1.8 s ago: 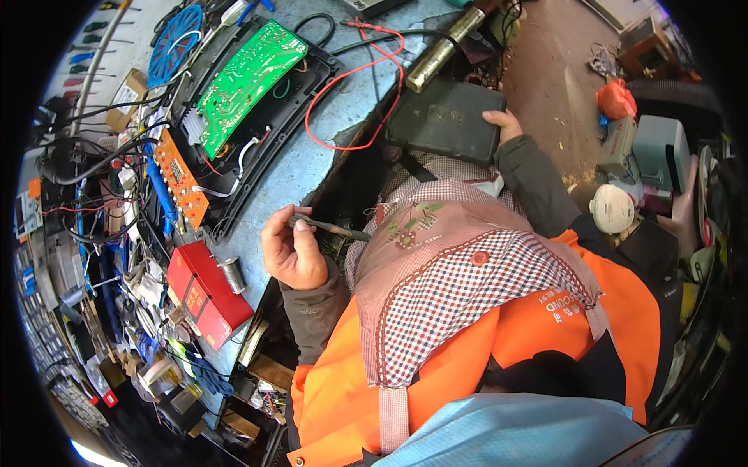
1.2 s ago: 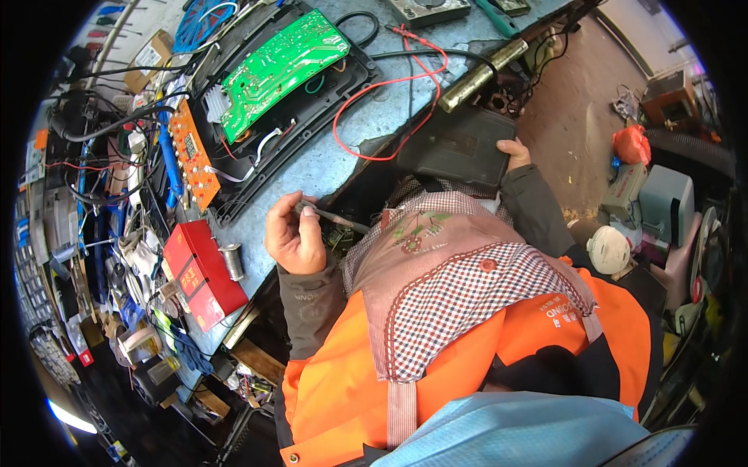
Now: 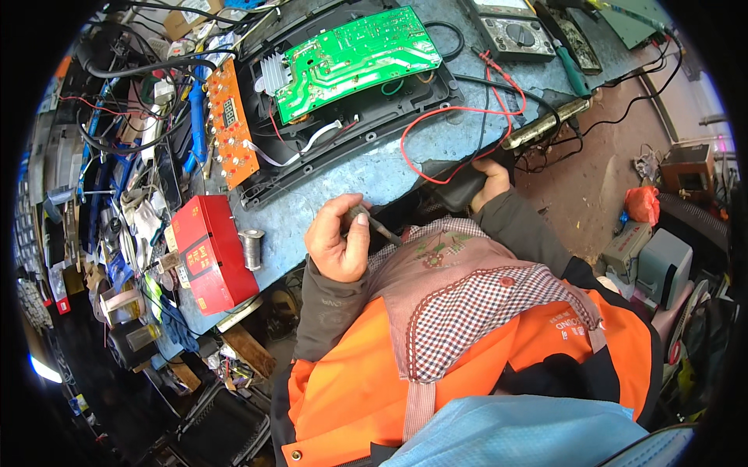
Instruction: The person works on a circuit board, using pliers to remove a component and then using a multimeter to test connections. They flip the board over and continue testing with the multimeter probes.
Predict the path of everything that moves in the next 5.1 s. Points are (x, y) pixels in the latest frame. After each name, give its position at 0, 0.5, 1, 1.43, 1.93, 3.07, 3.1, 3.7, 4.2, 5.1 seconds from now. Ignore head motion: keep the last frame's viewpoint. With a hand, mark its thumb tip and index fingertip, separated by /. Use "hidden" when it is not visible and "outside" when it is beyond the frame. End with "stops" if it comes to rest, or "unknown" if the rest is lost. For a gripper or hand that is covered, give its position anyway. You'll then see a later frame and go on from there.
grey-green toothbrush: (378, 226) (395, 213) (488, 143) (492, 62) (502, 60) (537, 26) stops
green and yellow circuit board with heatsink: (348, 63) (348, 63) (348, 63) (362, 55) (375, 62) (397, 71) (399, 74) (405, 58) (414, 82) (412, 76)
left hand: (359, 215)/(355, 196) (359, 217)/(354, 193) (439, 117)/(439, 77) (414, 103)/(389, 58) (405, 106)/(398, 78) (444, 123)/(440, 100) (448, 123)/(441, 101) (386, 99)/(368, 73) (300, 88)/(287, 68) (278, 81)/(265, 57)
right hand: (474, 162)/(459, 148) (446, 205)/(444, 204) (516, 195)/(548, 202) (517, 107)/(510, 84) (532, 91)/(518, 66) (557, 31)/(548, 1) (550, 31)/outside (495, 26)/(478, 18) (534, 46)/(512, 14) (546, 44)/(531, 16)

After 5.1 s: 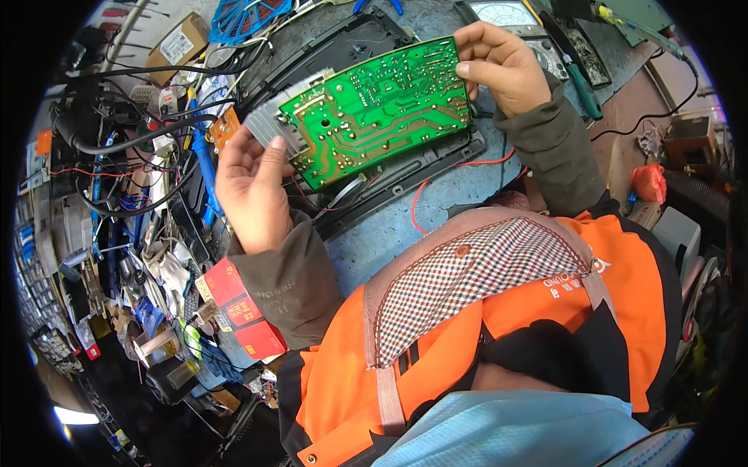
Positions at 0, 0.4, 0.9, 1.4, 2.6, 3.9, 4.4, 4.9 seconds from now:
green and yellow circuit board with heatsink: (368, 111) (399, 57) (364, 107) (366, 98) (374, 103) (374, 103) (382, 107) (379, 106)
white ribbon cable: (345, 193) (345, 193) (345, 193) (345, 193) (345, 193) (345, 193) (345, 193) (377, 171)
left hand: (275, 138)/(259, 120) outside (296, 50)/(296, 45) (283, 33)/(286, 27) (348, 157)/(332, 146) (339, 95)/(315, 36) (346, 98)/(320, 45) (379, 193)/(369, 173)
right hand: (459, 64)/(445, 43) (491, 92)/(509, 57) (430, 148)/(412, 140) (440, 106)/(413, 82) (425, 124)/(405, 99) (423, 128)/(410, 112) (427, 122)/(412, 107) (421, 123)/(412, 108)

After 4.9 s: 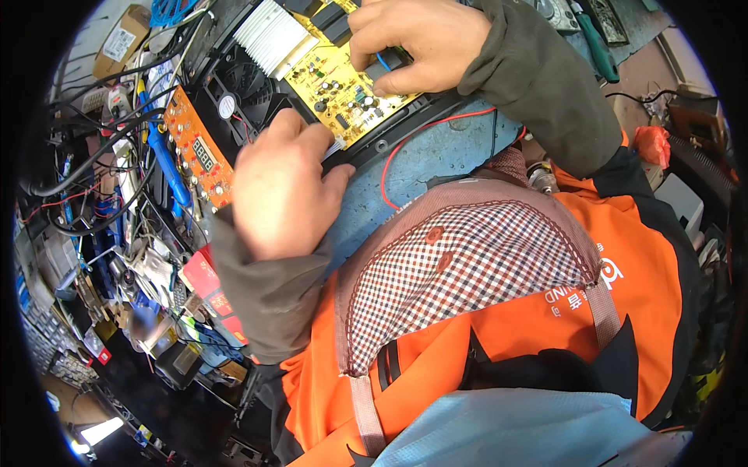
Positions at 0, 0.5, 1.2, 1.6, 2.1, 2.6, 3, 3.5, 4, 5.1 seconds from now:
white ribbon cable: (333, 147) (329, 151) (335, 146) (328, 151) (292, 163) stops
thin red sensor wire: (247, 126) (247, 126) (247, 126) (247, 126) (251, 144) (254, 147) (252, 132) (251, 130) (252, 132) (248, 138)
left hand: (340, 169)/(326, 147) (329, 160)/(322, 147) (335, 153)/(331, 148) (328, 167)/(324, 156) (328, 181)/(327, 163) (335, 161)/(342, 127) (341, 127)/(341, 105) (341, 139)/(344, 110) (344, 134)/(341, 119) (346, 135)/(348, 116)

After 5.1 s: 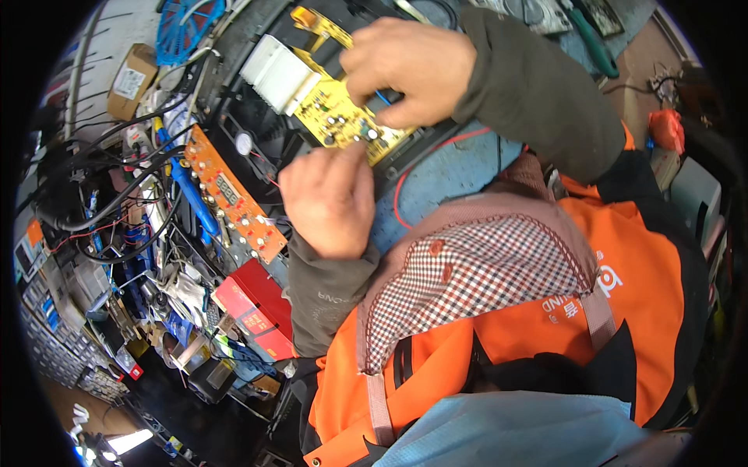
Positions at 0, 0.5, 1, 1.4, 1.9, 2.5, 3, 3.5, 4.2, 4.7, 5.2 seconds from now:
black power plug with cord: hidden hidden hidden hidden hidden hidden (497, 79) (541, 145) (546, 142) (552, 163) (522, 187)
thin red sensor wire: (268, 170) (280, 183) stops
left hand: (360, 160)/(359, 143) (372, 176)/(366, 147) (333, 231)/(320, 225) (347, 266)/(331, 245) (263, 248)/(254, 253) (417, 240)/(399, 216) (408, 228)/(402, 214) (412, 229)/(405, 217) (403, 258)/(398, 242) outside (501, 215)/(491, 204)
right hand: (388, 113)/(368, 101) (392, 119)/(375, 102) (373, 39)/(370, 33) (272, 6)/outside (510, 160)/(508, 149) (418, 201)/(416, 191) (487, 84)/(491, 75) (521, 148)/(524, 136) (535, 148)/(540, 141) (542, 170)/(543, 173) (523, 179)/(517, 172)

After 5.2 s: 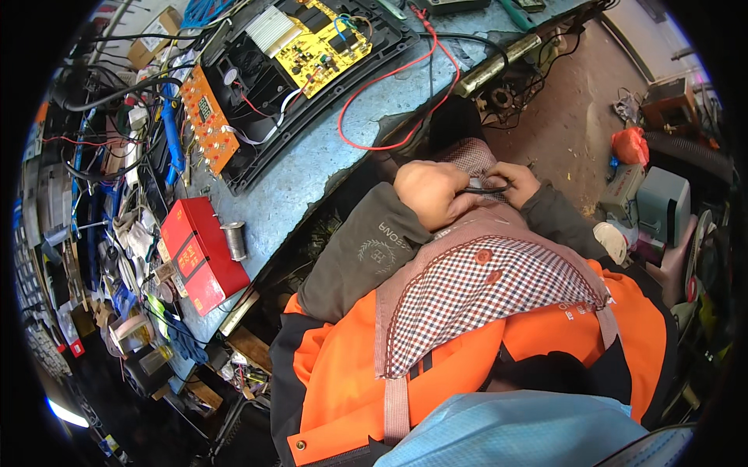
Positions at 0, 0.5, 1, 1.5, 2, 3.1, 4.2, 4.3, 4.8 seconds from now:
black power plug with cord: (493, 184) (528, 190) (495, 158) (483, 105) (482, 108) (501, 98) (497, 97) stops
left hand: (468, 197)/(458, 186) (441, 173)/(429, 166) (343, 165)/(346, 151) (322, 159)/(322, 149) (330, 162)/(331, 150) outside outside outside outside
right hand: (496, 187)/(491, 179) (534, 200)/(530, 188) (502, 169)/(493, 143) (475, 116)/(488, 101) (471, 116)/(485, 102) (486, 103)/(495, 95) stops

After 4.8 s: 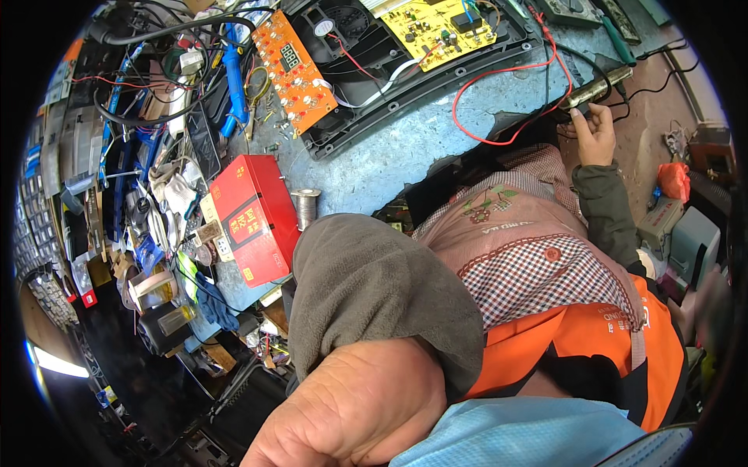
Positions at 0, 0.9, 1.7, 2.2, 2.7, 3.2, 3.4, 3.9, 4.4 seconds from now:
left hand: outside (323, 109)/(304, 99) (324, 178)/(318, 182) (313, 184)/(308, 188) (325, 165)/(255, 156) (346, 122)/(261, 102) (339, 117)/(288, 92) (326, 169)/(320, 162) (350, 165)/(348, 160)

